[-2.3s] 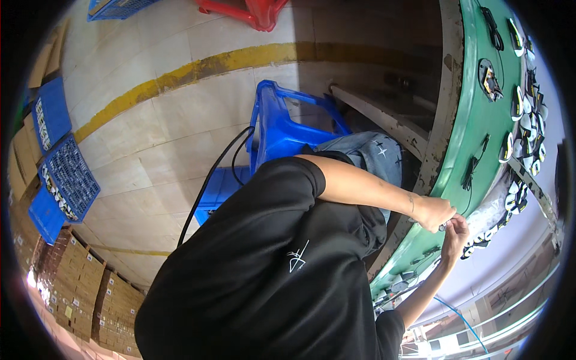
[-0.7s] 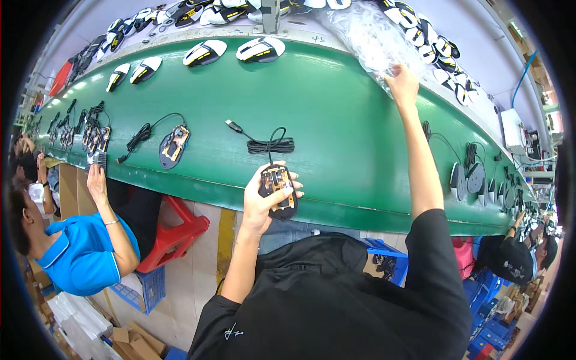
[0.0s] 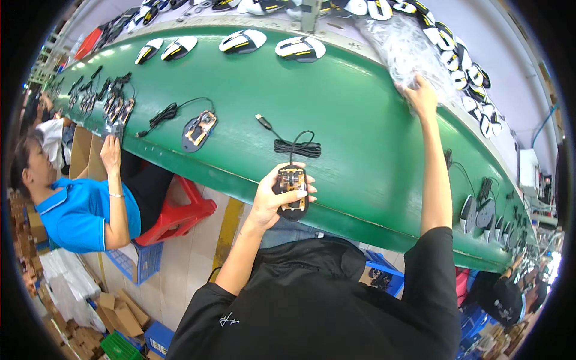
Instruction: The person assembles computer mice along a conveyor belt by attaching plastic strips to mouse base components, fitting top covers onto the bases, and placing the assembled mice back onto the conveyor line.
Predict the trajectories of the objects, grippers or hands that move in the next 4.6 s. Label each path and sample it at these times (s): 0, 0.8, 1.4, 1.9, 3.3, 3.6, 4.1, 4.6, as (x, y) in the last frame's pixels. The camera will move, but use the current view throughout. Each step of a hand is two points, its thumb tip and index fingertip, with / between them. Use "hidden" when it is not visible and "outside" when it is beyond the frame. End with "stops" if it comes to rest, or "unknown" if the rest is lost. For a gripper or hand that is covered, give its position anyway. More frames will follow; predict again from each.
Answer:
wired black mouse base with circuit board: (292, 192) (289, 191) (299, 178) (307, 160) (282, 173) (295, 169) (288, 179) (416, 188)
white and black mouse top cover: (300, 49) (300, 49) (300, 49) hidden (310, 52) (299, 156) (296, 166) (419, 175)
bunch of curved translucent plastic strips: hidden (387, 103) (289, 108) stops
curved translucent plastic strip: hidden hidden (350, 106) (332, 176) (284, 203) (302, 193) hidden hidden
left hand: (305, 191)/(303, 166) (303, 193)/(301, 165) (286, 173)/(297, 149) (317, 177)/(280, 137) (259, 148)/(288, 137) (272, 136)/(298, 127) (282, 158)/(299, 131) (278, 152)/(289, 145)
right hand: (408, 82)/(417, 74) (399, 109)/(398, 103) (360, 117)/(361, 113) (336, 180)/(334, 177) (314, 56)/(305, 32) (305, 163)/(313, 139) (308, 192)/(320, 163) (415, 202)/(439, 176)

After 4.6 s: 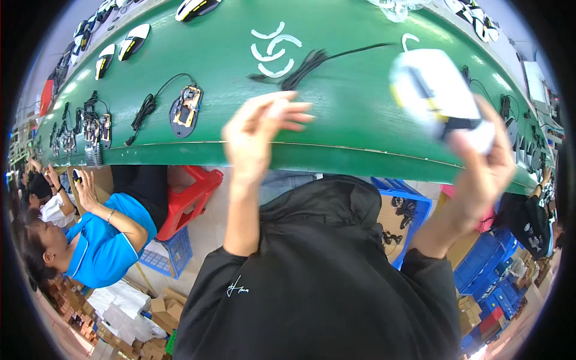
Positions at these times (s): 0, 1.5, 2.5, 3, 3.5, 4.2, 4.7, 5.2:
wired black mouse base with circuit board: (438, 112) (478, 126) stops
wired black mouse base with circuit board: (185, 111) (247, 129) (239, 133) (245, 161) (231, 169) (225, 153) (204, 148) (209, 145)
white and black mouse top cover: (179, 17) (179, 17) (179, 17) (179, 17) (179, 17) (179, 17) (213, 8) (191, 140)
curved translucent plastic strip: (409, 39) (272, 155) (264, 161) (250, 194) (236, 199) (237, 183) (227, 172) hidden
left hand: (266, 107)/(276, 94) (255, 138)/(222, 105) (254, 138)/(230, 105) (231, 130)/(263, 120) (218, 137)/(248, 123) (233, 128)/(239, 112) (216, 131)/(210, 111) (203, 124)/(217, 97)
right hand: (442, 130)/(460, 95) (309, 151)/(293, 142) (285, 140)/(283, 131) (236, 106)/(232, 98) (246, 117)/(235, 118) (265, 135)/(263, 128) (230, 10)/outside (241, 143)/(225, 113)

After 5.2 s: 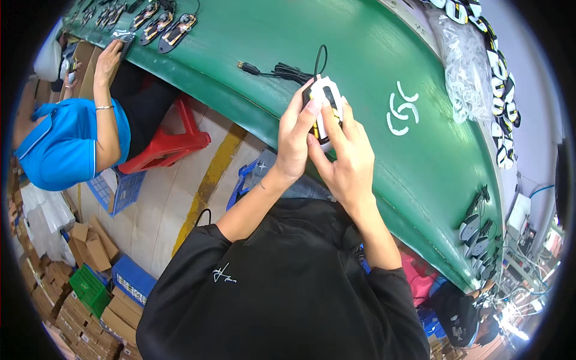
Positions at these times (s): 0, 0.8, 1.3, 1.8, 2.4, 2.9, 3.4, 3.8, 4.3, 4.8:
wired black mouse base with circuit board: (317, 121) (392, 161) (459, 195) (459, 208) stops
wired black mouse base with circuit board: (177, 32) (177, 32) (177, 32) (177, 32) (224, 47) (361, 119) (365, 124) (338, 129) (312, 136) (299, 107)
white and black mouse top cover: (326, 108) (395, 153) (456, 191) hidden hidden hidden hidden hidden hidden hidden
curved translucent plastic strip: hidden hidden hidden hidden (437, 58) (344, 156) (342, 142) (325, 158) (312, 167) (315, 143)
left hand: (307, 95)/(323, 81) (335, 126)/(357, 119) (349, 149)/(354, 149) (233, 56)/(222, 45) (232, 41)/(207, 40) (324, 115)/(311, 78) (341, 145)/(317, 80) (306, 96)/(328, 84) (299, 97)/(331, 101) (318, 98)/(314, 75)
right hand: (315, 135)/(328, 102) (397, 178)/(419, 147) (449, 187)/(465, 185) (349, 46)/(355, 27) (439, 70)/(435, 68) (357, 152)/(361, 140) (349, 139)/(349, 132) (332, 152)/(331, 151) (335, 134)/(338, 127) (333, 133)/(332, 126)

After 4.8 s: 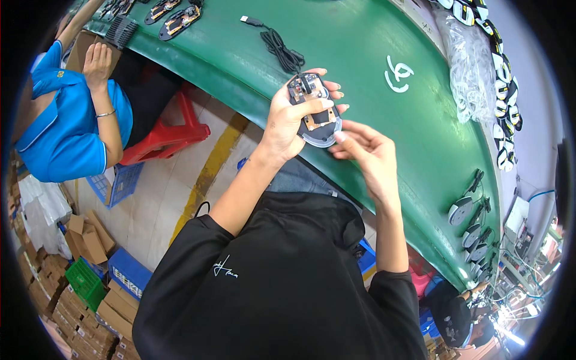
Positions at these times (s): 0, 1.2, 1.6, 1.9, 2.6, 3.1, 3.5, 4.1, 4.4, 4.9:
wired black mouse base with circuit board: (314, 108) (298, 108) (324, 108) (330, 113) (344, 134) (333, 129) (337, 127) (347, 143) (346, 159) (379, 150)
white and black mouse top cover: hidden (334, 7) (325, 89) (344, 102) (365, 151) (360, 123) (355, 124) (351, 151) (364, 172) (412, 164)
curved translucent plastic strip: (322, 142) (310, 140) hidden hidden hidden hidden hidden hidden hidden hidden
left hand: (327, 97)/(322, 72) (273, 70)/(311, 66) (311, 69)/(336, 69) (314, 86)/(342, 59) (328, 157)/(352, 124) (334, 96)/(361, 85) (324, 87)/(355, 86) (340, 142)/(358, 122) (336, 174)/(362, 150) (357, 139)/(381, 138)
right hand: (341, 133)/(339, 125) (336, 17)/outside (320, 114)/(329, 82) (332, 137)/(354, 105) (347, 173)/(364, 133) (366, 139)/(367, 122) (338, 141)/(359, 111) (341, 172)/(366, 139) (345, 190)/(365, 150) (399, 187)/(417, 157)

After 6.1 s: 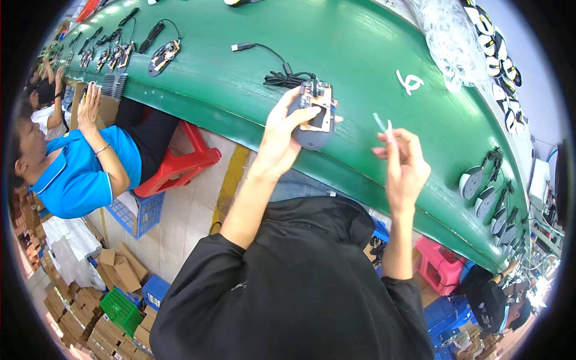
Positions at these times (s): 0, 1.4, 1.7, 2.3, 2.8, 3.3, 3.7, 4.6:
wired black mouse base with circuit board: (312, 114) (318, 110) (322, 113) (306, 130) (295, 133) (295, 135) (294, 136) (299, 147)
curved translucent plastic strip: (384, 127) (343, 136) (340, 146) (313, 165) (306, 166) (302, 165) (300, 165) (301, 180)
left hand: (314, 110)/(318, 88) (333, 135)/(298, 84) (338, 144)/(301, 83) (287, 103)/(303, 85) (287, 107)/(296, 98) (290, 113)/(294, 105) (296, 114)/(301, 107) (307, 119)/(327, 131)
right hand: (389, 135)/(389, 132) (349, 138)/(349, 135) (349, 135)/(345, 133) (331, 150)/(342, 135) (326, 133)/(328, 122) (324, 134)/(328, 131) (336, 122)/(335, 118) (314, 109)/(307, 105)

